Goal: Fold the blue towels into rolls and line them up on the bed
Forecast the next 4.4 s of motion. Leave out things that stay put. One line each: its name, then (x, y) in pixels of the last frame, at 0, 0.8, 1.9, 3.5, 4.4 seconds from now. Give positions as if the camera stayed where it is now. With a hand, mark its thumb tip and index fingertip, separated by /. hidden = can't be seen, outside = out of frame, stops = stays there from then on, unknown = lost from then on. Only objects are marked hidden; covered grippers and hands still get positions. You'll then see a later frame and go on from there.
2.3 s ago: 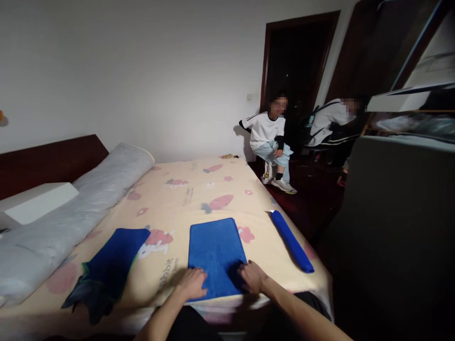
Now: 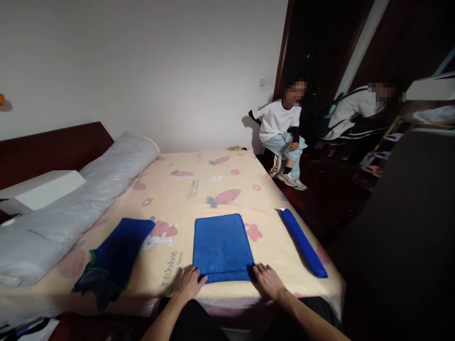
left hand: (202, 277)/(200, 276) (204, 277)/(200, 272) (219, 301)/(227, 282) unknown
right hand: (259, 276)/(251, 271) (231, 300)/(221, 281) (253, 290)/(245, 276) (257, 279)/(249, 277) (236, 286)/(227, 276)

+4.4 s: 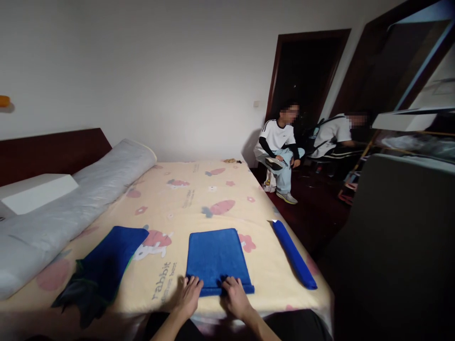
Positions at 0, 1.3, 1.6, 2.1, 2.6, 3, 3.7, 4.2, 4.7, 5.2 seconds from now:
left hand: (191, 295)/(204, 283) (199, 296)/(206, 290) (194, 289)/(198, 288) (206, 294)/(211, 282) (202, 285)/(207, 274) (188, 283)/(192, 272) (203, 291)/(207, 281) (199, 273)/(203, 267) (209, 271)/(213, 265) (193, 270)/(196, 262)
right hand: (230, 298)/(221, 288) (217, 294)/(213, 292) (240, 285)/(235, 284) (222, 286)/(216, 280) (221, 285)/(217, 276) (234, 272)/(233, 265) (213, 285)/(207, 278) (226, 269)/(222, 262) (219, 271)/(212, 263) (236, 270)/(230, 261)

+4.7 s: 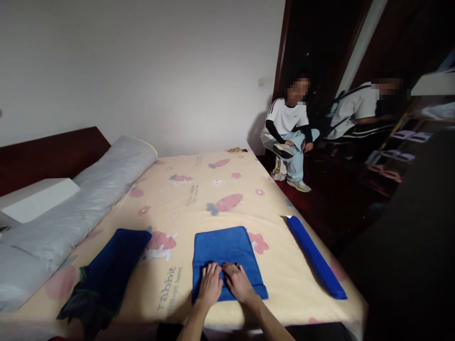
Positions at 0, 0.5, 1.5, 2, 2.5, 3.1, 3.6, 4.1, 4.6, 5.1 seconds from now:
blue towel: (226, 260) (223, 263) (225, 263) (224, 270) (224, 272) (224, 269) stops
left hand: (216, 277)/(221, 269) (199, 276)/(202, 266) (199, 303)/(203, 288) (198, 310)/(202, 298) (192, 303)/(195, 298) (219, 297)/(225, 289) (213, 294)/(218, 283) (200, 289)/(203, 278) (194, 284)/(197, 275) (209, 281)/(210, 267)
right hand: (228, 276)/(220, 267) (246, 275)/(239, 264) (261, 295)/(249, 286) (265, 304)/(255, 298) (262, 293)/(256, 286) (238, 305)/(229, 292) (247, 292)/(240, 284) (246, 282)/(242, 271) (250, 270)/(248, 260) (237, 273)/(236, 262)

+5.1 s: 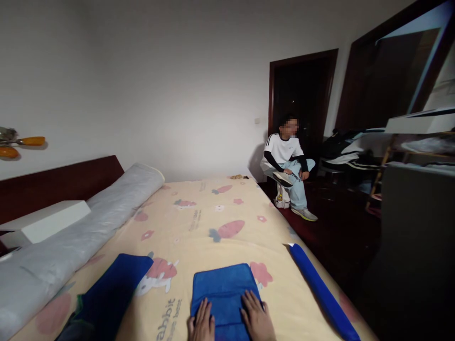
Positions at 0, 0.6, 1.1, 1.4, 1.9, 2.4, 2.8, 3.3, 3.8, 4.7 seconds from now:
left hand: (210, 319)/(212, 303) outside/(231, 330) outside/(214, 329) unknown
right hand: (240, 309)/(239, 297) outside/(223, 334) outside/(247, 325) (259, 336)/(248, 323) (257, 325)/(252, 324) (248, 339)/(240, 320) (244, 327)/(241, 310) (231, 326)/(226, 312) (224, 331)/(217, 312) (245, 295)/(245, 283)

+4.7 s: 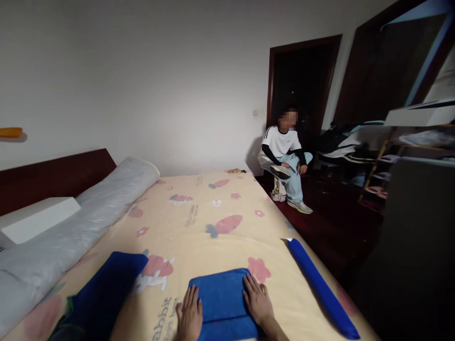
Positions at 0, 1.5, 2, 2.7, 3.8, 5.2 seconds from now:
blue towel: (223, 304) (224, 300) (223, 304) (223, 304) (228, 316) (227, 315)
left hand: (197, 302)/(200, 288) (200, 297)/(200, 282) (214, 330)/(216, 315) outside/(208, 322) outside/(201, 328) (198, 334)/(203, 334)
right hand: (243, 291)/(243, 279) (240, 286)/(240, 272) (246, 324)/(233, 295) (265, 333)/(253, 320) (271, 326)/(263, 315) (270, 330)/(269, 335)

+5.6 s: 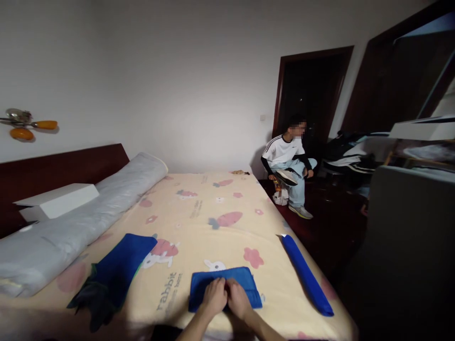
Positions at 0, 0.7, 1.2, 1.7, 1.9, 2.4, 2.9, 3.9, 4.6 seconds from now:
left hand: (222, 293)/(225, 287) (223, 303)/(224, 293) (206, 299)/(204, 291) (211, 302)/(217, 292) (212, 297)/(215, 288) (201, 316)/(209, 296) (204, 305)/(211, 292) (195, 290)/(197, 284) (199, 311)/(204, 290)
right hand: (230, 292)/(225, 290) (228, 305)/(223, 297) (249, 303)/(245, 291) (233, 303)/(225, 292) (231, 297)/(226, 289) (250, 309)/(242, 294) (248, 301)/(241, 294) (246, 285)/(244, 277) (252, 304)/(241, 288)

